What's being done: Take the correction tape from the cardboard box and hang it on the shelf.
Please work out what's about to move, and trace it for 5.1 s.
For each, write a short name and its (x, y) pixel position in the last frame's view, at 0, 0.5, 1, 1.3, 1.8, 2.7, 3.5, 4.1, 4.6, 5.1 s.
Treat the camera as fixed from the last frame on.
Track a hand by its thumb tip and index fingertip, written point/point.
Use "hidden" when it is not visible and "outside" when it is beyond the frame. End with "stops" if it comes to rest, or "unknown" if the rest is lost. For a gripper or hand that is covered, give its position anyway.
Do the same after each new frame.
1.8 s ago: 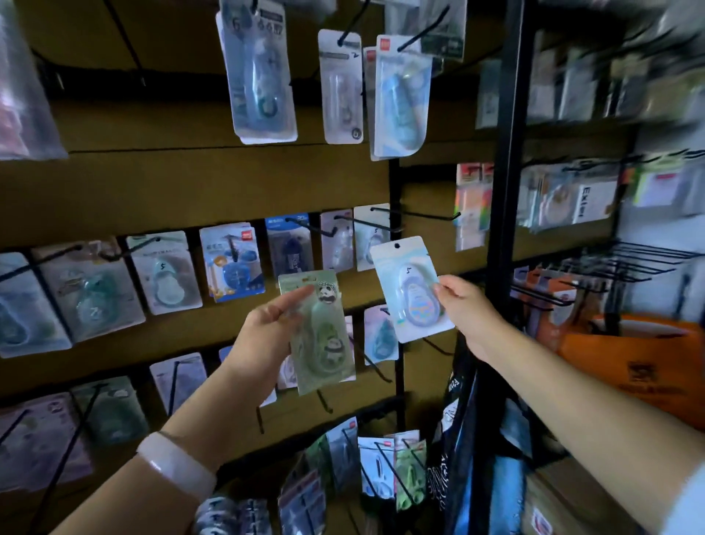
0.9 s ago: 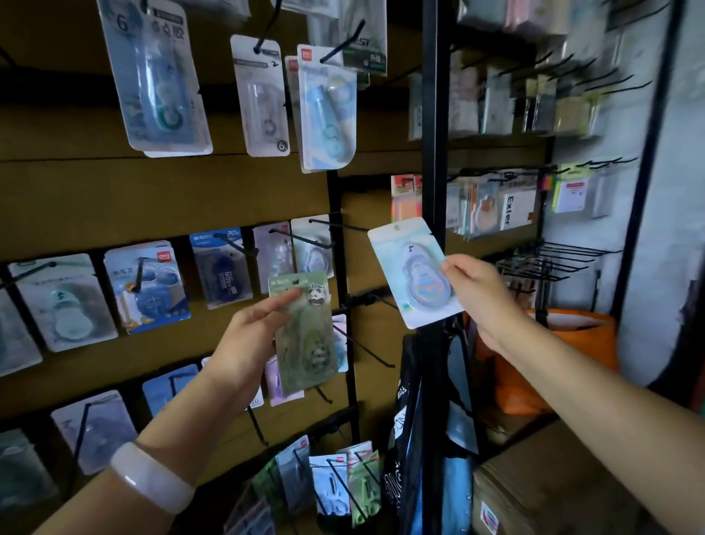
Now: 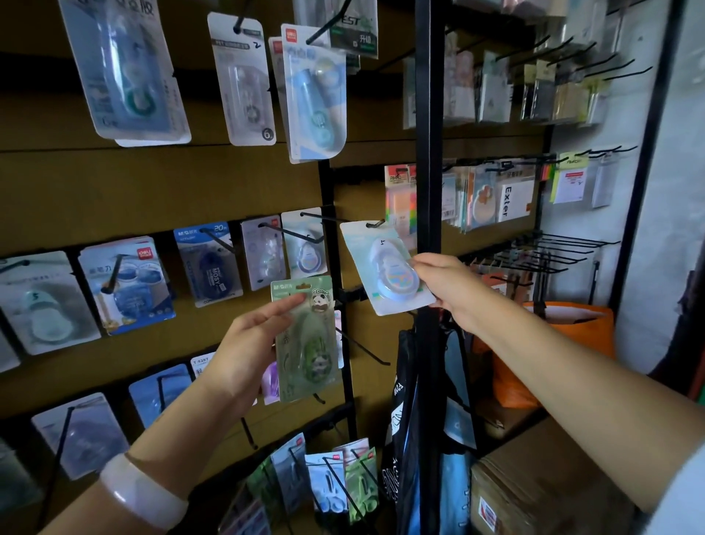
pale blue correction tape pack: (388, 267) (322, 247) (311, 244) (311, 244) (311, 244) (311, 244) (311, 244) hidden hidden hidden
green panda correction tape pack: (305, 336) (258, 332) (221, 338) (200, 369) outside outside outside outside stops
left hand: (291, 313)/(311, 295) (235, 311)/(261, 294) (206, 303)/(226, 300) (176, 329)/(204, 320) outside outside outside outside outside outside
right hand: (407, 261)/(394, 265) (345, 242)/(340, 251) (304, 278)/(306, 280) (233, 339)/(229, 351) outside outside outside outside outside outside

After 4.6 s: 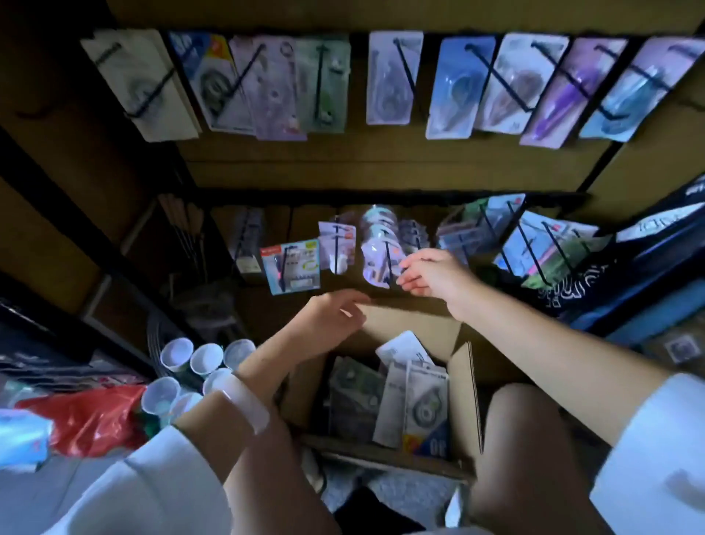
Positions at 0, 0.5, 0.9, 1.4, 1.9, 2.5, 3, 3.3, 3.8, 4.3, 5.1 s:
blue and yellow '30' correction tape pack: (425, 408) (425, 408) (430, 400) (434, 382) (420, 371) (408, 362) (383, 338) (347, 325) (369, 293) (348, 304) (299, 285)
cream cartoon correction tape pack: hidden hidden hidden hidden hidden hidden hidden (326, 315) (322, 273) (329, 306) (308, 222)
cream cartoon correction tape pack: hidden hidden hidden hidden hidden (379, 347) (332, 339) (280, 332) (277, 310) (280, 320) (227, 290)
left hand: (365, 317)/(371, 308) (390, 413)/(384, 395) (402, 412)/(380, 396) (445, 421)/(430, 417) (408, 379)/(404, 348) (388, 371)/(383, 368) (367, 356)/(360, 346) (326, 350)/(323, 329) (307, 317)/(310, 305) (309, 318)/(311, 316) (274, 279)/(276, 279)
right hand: (414, 269)/(400, 270) (425, 379)/(420, 390) (429, 386)/(416, 393) (443, 378)/(431, 374) (447, 370)/(435, 367) (453, 365)/(443, 359) (396, 332)/(407, 336) (369, 304)/(380, 323) (398, 258)/(383, 276) (332, 251)/(322, 277) (328, 241)/(340, 237)

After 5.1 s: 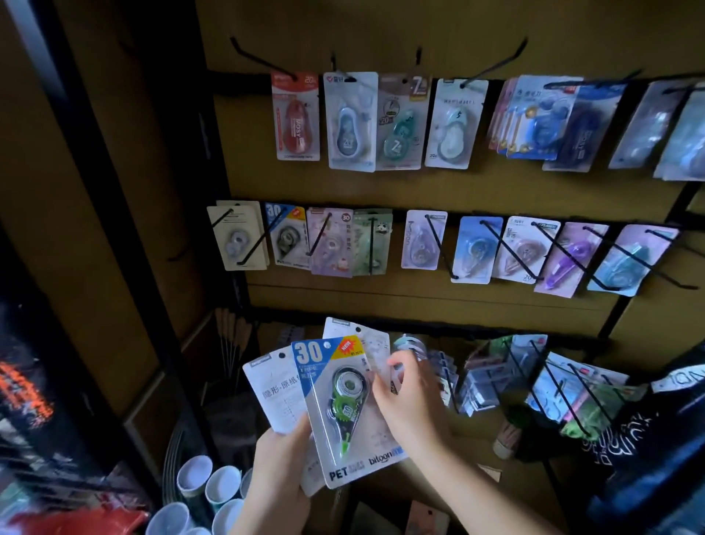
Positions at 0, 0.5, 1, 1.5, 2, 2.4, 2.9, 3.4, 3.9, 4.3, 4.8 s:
blue and yellow '30' correction tape pack: (347, 408) (333, 391) (270, 353) (257, 307) (275, 267) (284, 244) stops
cream cartoon correction tape pack: (358, 351) (320, 334) (222, 369) (215, 368) (235, 365) (251, 351) (251, 351) (343, 363) (391, 351) (413, 345) (367, 341)
pink correction tape on white card: hidden hidden hidden hidden (205, 428) (220, 407) (223, 419) (315, 358) (362, 433) (392, 430) (319, 380)
cream cartoon correction tape pack: (284, 406) (249, 376) (170, 385) (146, 395) (175, 382) (194, 364) (185, 372) (283, 374) (318, 382) (348, 354) (288, 385)
left hand: (326, 400)/(325, 399) (277, 375)/(279, 368) (205, 375)/(200, 368) (182, 389)/(181, 384) (205, 382)/(206, 380) (230, 366)/(226, 362) (219, 374)/(218, 369) (292, 381)/(289, 368) (343, 375)/(356, 380) (387, 363)/(388, 352) (299, 373)/(304, 372)
right hand: (372, 368)/(383, 365) (354, 350)/(356, 387) (297, 323)/(297, 331) (281, 284)/(281, 294) (297, 250)/(304, 256) (305, 237)/(314, 239) (295, 325)/(304, 328) (322, 356)/(327, 340) (408, 340)/(395, 340) (434, 350)/(423, 346) (388, 345)/(384, 350)

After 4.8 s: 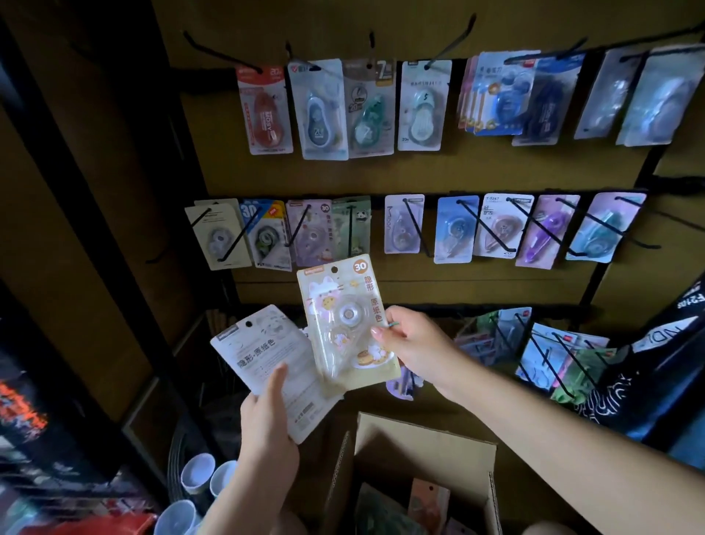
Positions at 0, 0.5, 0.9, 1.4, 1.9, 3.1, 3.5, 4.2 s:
cream cartoon correction tape pack: (348, 323) (295, 292) (302, 262) (309, 237) stops
pink correction tape on white card: (305, 365) (247, 333) (263, 335) (266, 318) (285, 324) (358, 388) (405, 353) (578, 311)
cream cartoon correction tape pack: (275, 373) (199, 364) (215, 351) (221, 327) (235, 340) (304, 363) (341, 351) (503, 283)
left hand: (286, 361)/(290, 359) (206, 355)/(213, 350) (221, 345)/(227, 340) (227, 324)/(235, 319) (239, 337)/(248, 328) (338, 374)/(349, 361) (360, 345)/(374, 333) (521, 295)/(515, 276)
right hand: (370, 326)/(367, 331) (316, 296)/(325, 309) (318, 266)/(323, 281) (318, 241)/(332, 256) (310, 317)/(316, 318) (403, 337)/(398, 333) (425, 330)/(423, 342) (611, 289)/(609, 300)

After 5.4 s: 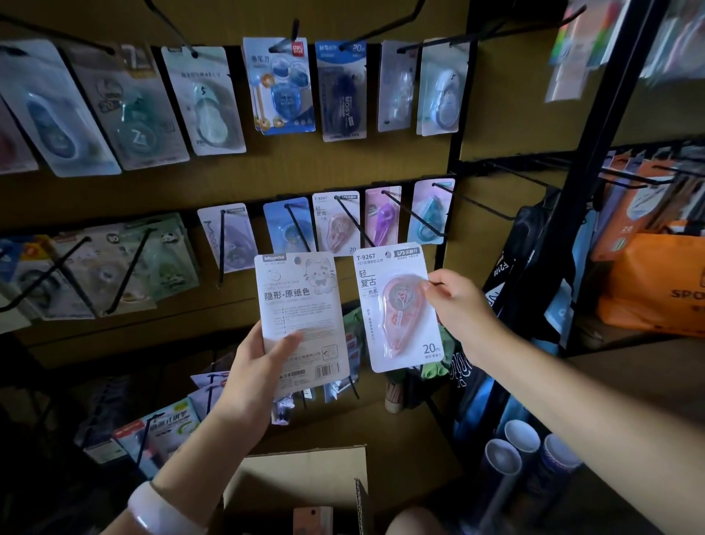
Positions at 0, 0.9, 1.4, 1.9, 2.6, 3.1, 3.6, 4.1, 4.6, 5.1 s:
pink correction tape on white card: (399, 307) (402, 306) (395, 305) (381, 295) (344, 231) (337, 222) stops
cream cartoon correction tape pack: (302, 322) (294, 337) (287, 326) (319, 339) (281, 323) (274, 332) (285, 345) (295, 341) (295, 339) (392, 305)
left hand: (301, 332)/(301, 312) (297, 346)/(289, 321) (280, 338)/(282, 310) (310, 365)/(316, 331) (276, 343)/(278, 321) (268, 352)/(271, 326) (298, 385)/(301, 337) (269, 380)/(279, 383) (252, 376)/(279, 397) (266, 390)/(281, 378)
right hand: (423, 281)/(420, 294) (423, 277)/(413, 284) (417, 283)/(415, 293) (398, 279)/(401, 292) (363, 220)/(364, 219) (378, 260)/(370, 260) (267, 362)/(275, 331) (298, 334)/(300, 321) (308, 334)/(301, 325) (401, 292)/(393, 286)

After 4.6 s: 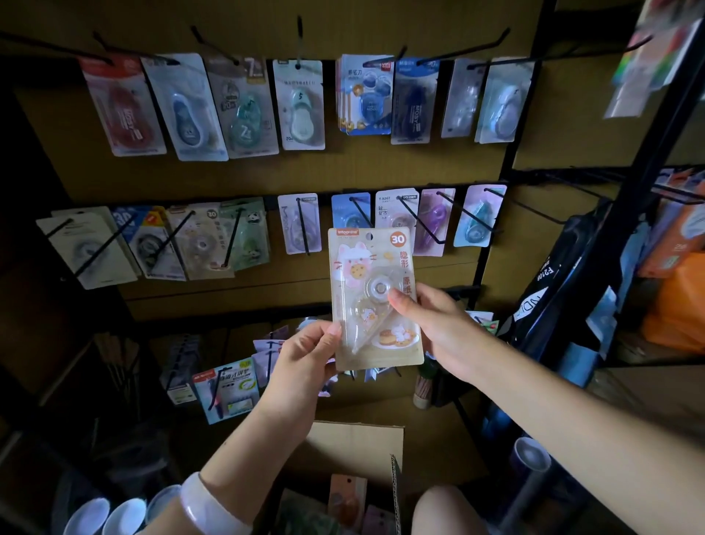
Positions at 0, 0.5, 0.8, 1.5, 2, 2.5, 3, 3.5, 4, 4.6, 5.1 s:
cream cartoon correction tape pack: (376, 298) (449, 286) (454, 293) (423, 256) (463, 293) (367, 289) (192, 334) (169, 324) (188, 277) (200, 244) (200, 244)
left hand: (339, 323)/(361, 340) (341, 341)/(356, 332) (351, 345)/(364, 335) (342, 339)/(351, 329) (319, 349)/(331, 339) (285, 332)/(302, 332) (141, 347)/(166, 353) (115, 359)/(139, 355) (131, 364)/(150, 359) (165, 359)/(178, 354) (259, 345)/(270, 339)
right hand: (387, 294)/(379, 288) (459, 274)/(451, 270) (464, 276)/(457, 274) (430, 243)/(432, 255) (479, 276)/(467, 282) (376, 273)/(376, 287) (177, 308)/(180, 307) (153, 303)/(158, 301) (180, 258)/(190, 265) (226, 251)/(238, 258) (302, 327)/(301, 331)

